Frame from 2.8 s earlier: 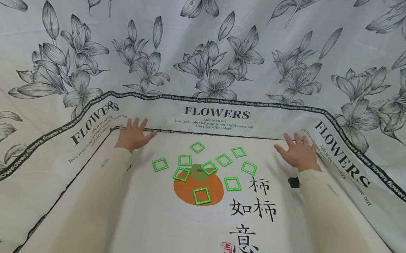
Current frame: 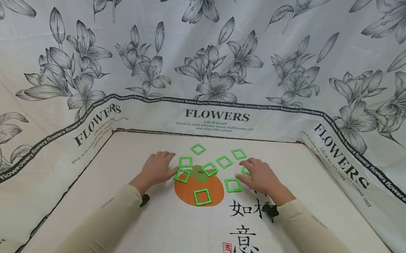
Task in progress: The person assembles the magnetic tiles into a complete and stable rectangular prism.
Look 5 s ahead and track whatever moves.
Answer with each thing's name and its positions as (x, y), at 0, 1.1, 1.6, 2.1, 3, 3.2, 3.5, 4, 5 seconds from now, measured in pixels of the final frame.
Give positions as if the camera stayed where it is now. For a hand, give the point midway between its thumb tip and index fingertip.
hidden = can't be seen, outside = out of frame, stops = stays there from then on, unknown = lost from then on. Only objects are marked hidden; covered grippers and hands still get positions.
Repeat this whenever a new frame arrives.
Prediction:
green square magnetic tile: (233, 186) (233, 186) (233, 186) (233, 186) (233, 186) (232, 187) (231, 188) (225, 194) (219, 195)
left hand: (182, 160) (194, 175) (201, 183) (208, 193) (211, 197) stops
right hand: (244, 169) (239, 178) (237, 182) (236, 184) (235, 185) (235, 187) (234, 189) (227, 194) (221, 195)

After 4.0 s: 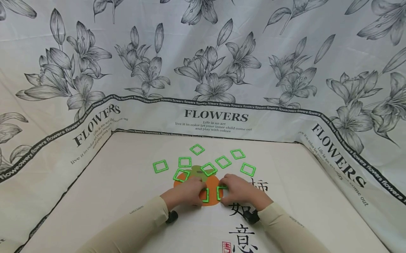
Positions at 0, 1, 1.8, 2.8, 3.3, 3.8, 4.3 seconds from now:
left hand: (210, 196) (210, 196) (211, 195) (200, 180) (195, 179) stops

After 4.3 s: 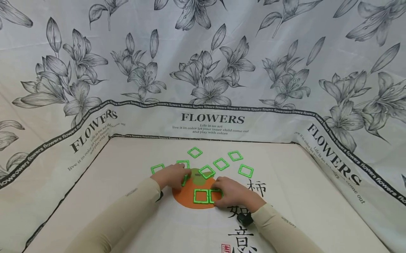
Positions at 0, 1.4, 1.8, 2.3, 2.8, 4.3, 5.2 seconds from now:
green square magnetic tile: (184, 179) (186, 181) (187, 183) (189, 184) stops
left hand: (192, 183) (193, 184) (194, 185) (197, 185) (199, 185) stops

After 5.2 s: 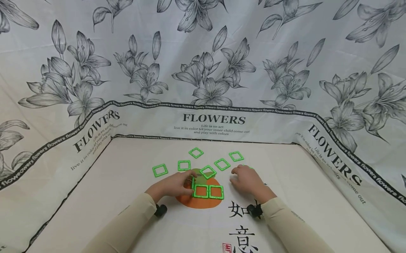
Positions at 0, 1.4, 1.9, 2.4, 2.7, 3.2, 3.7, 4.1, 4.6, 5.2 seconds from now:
green square magnetic tile: hidden (245, 171) (244, 171) (245, 172) (244, 172) (243, 174) (237, 176) (231, 177) (222, 180) (213, 188)
right hand: (238, 175) (251, 174) (251, 175) (251, 175) (251, 174) (249, 171) (243, 172) (238, 173) (230, 175) (221, 181)

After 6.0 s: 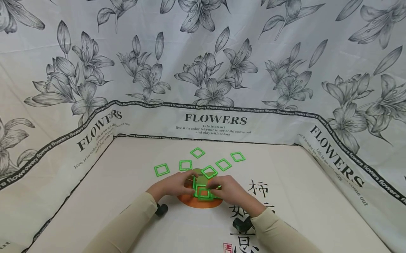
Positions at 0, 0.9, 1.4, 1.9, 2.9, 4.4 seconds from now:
right hand: (214, 190) (210, 191) (209, 190) (210, 190) (215, 182) (235, 166)

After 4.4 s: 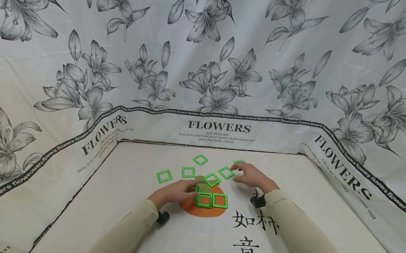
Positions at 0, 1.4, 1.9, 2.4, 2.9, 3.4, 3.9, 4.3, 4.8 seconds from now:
green square magnetic tile: (240, 164) (241, 166) (241, 165) (243, 167) (245, 169) (245, 173) (247, 175) (247, 179) (244, 186)
right hand: (238, 174) (245, 169) (247, 169) (249, 171) (251, 174) (251, 174) (254, 175) (252, 176) (250, 181)

